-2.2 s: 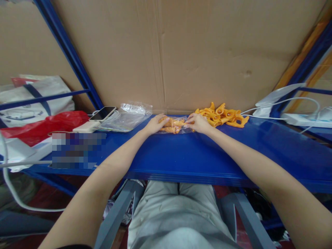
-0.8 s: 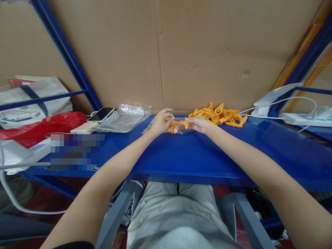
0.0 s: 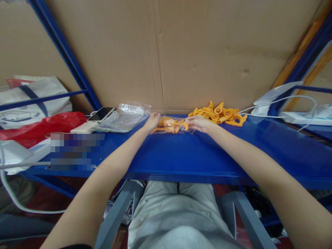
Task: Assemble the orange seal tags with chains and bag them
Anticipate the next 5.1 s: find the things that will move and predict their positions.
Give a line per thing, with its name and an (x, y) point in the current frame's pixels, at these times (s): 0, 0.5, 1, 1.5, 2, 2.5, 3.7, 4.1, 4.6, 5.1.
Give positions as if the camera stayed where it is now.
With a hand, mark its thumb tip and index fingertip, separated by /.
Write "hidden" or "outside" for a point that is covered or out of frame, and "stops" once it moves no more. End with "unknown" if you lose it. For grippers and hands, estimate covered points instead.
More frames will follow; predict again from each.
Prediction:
clear bag filled with orange tags: (171, 125) (171, 125) (171, 126) (169, 127) (169, 127) (170, 126) (171, 136) (171, 138) (174, 138) (175, 138)
left hand: (159, 114)/(159, 114) (162, 115)/(162, 115) (164, 117)/(165, 116) (165, 119)/(167, 121) (165, 120)/(166, 122) (162, 118)/(163, 121) (164, 120)/(165, 121) (163, 120)/(164, 122) (165, 121)/(164, 120) (162, 124)/(163, 121)
right hand: (185, 122)/(185, 120) (182, 121)/(183, 120) (181, 127)/(183, 123) (180, 128)/(179, 129) (175, 129)/(176, 130) (182, 122)/(183, 125) (186, 124)/(187, 123) (185, 120)/(185, 120) (186, 122)/(187, 121) (187, 123)/(188, 121)

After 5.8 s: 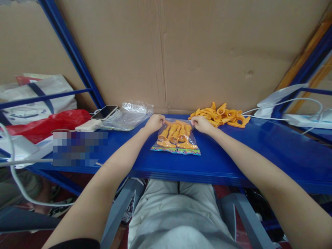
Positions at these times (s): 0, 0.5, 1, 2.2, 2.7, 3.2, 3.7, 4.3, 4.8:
clear bag filled with orange tags: (176, 136) (175, 136) (176, 137) hidden hidden (277, 125) (274, 125) stops
left hand: (160, 122)/(163, 126) (160, 122)/(163, 125) (163, 118)/(167, 119) (158, 112)/(161, 106) (160, 114)/(164, 109) (160, 115)/(164, 109) (161, 116)/(165, 112) (154, 118)/(154, 111) (143, 124)/(140, 120)
right hand: (195, 123)/(194, 126) (187, 120)/(193, 127) (180, 122)/(182, 120) unknown

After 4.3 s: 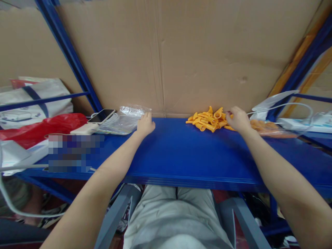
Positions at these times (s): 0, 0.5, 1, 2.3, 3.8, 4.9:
clear bag with colorful header: hidden hidden hidden (133, 106) (173, 126) (169, 125)
left hand: (152, 122)/(152, 115) (140, 127)/(138, 124) (135, 127)/(134, 124) (137, 115)/(140, 105) (145, 125)/(142, 121) (159, 128)/(159, 124)
right hand: (226, 113)/(223, 113) (205, 125)/(203, 126) (204, 127)/(201, 127) (204, 127)/(201, 127) (203, 127)/(201, 127) (200, 122)/(203, 120)

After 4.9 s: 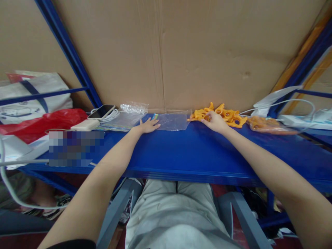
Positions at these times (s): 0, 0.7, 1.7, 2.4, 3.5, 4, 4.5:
clear bag with colorful header: (170, 122) (171, 122) (171, 122) (163, 122) (165, 121) (163, 124) (161, 121)
orange seal tag: (205, 117) (206, 106) (194, 122) (190, 124) (184, 124) (176, 125) (164, 120)
left hand: (160, 124)/(159, 120) (160, 124)/(159, 120) (159, 125)/(159, 120) (176, 128)/(183, 126) (176, 124)/(181, 123) (172, 118)/(176, 112) (143, 123)/(141, 123)
right hand: (200, 119)/(204, 116) (213, 103)/(214, 100) (202, 118)/(203, 116) (196, 119)/(198, 118) (179, 122)/(178, 119) (173, 130)/(170, 126) (171, 125)/(168, 122)

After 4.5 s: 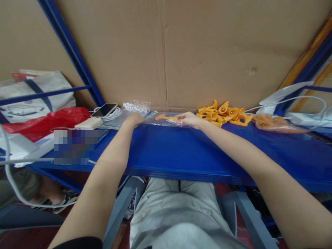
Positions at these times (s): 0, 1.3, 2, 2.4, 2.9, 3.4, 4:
clear bag with colorful header: (163, 120) (172, 122) (170, 121) (169, 121) (170, 122) (173, 124) (180, 129)
orange seal tag: (167, 118) (162, 125) (159, 125) (159, 126) (163, 125) (166, 127) (172, 131)
orange seal tag: hidden hidden hidden (204, 120) (205, 121) (199, 119) (185, 124)
left hand: (145, 121)/(143, 122) (160, 119)/(158, 121) (156, 118)/(154, 120) (151, 120)/(148, 115) (162, 119)/(160, 114) (165, 121)/(164, 116) (173, 125)/(173, 119)
right hand: (174, 123)/(171, 120) (172, 130)/(168, 124) (195, 120)/(194, 119) (216, 124)/(220, 127) (213, 126)/(215, 124) (203, 119)/(205, 117) (187, 124)/(189, 126)

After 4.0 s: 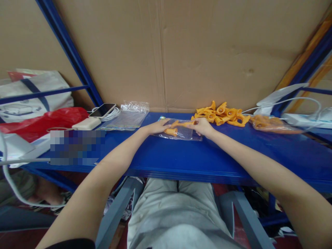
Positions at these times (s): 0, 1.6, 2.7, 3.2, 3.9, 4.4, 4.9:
clear bag with colorful header: (178, 129) (182, 127) (180, 127) (170, 123) stops
orange seal tag: (170, 131) (174, 130) (170, 131) (162, 128) stops
orange seal tag: (183, 124) hidden (176, 122) (167, 120) stops
orange seal tag: hidden hidden hidden (198, 120) (197, 128) (208, 133) (219, 131)
left hand: (171, 125)/(171, 119) (173, 123)/(174, 120) (172, 123)/(172, 120) (166, 121)/(166, 118) (162, 120)/(162, 118) stops

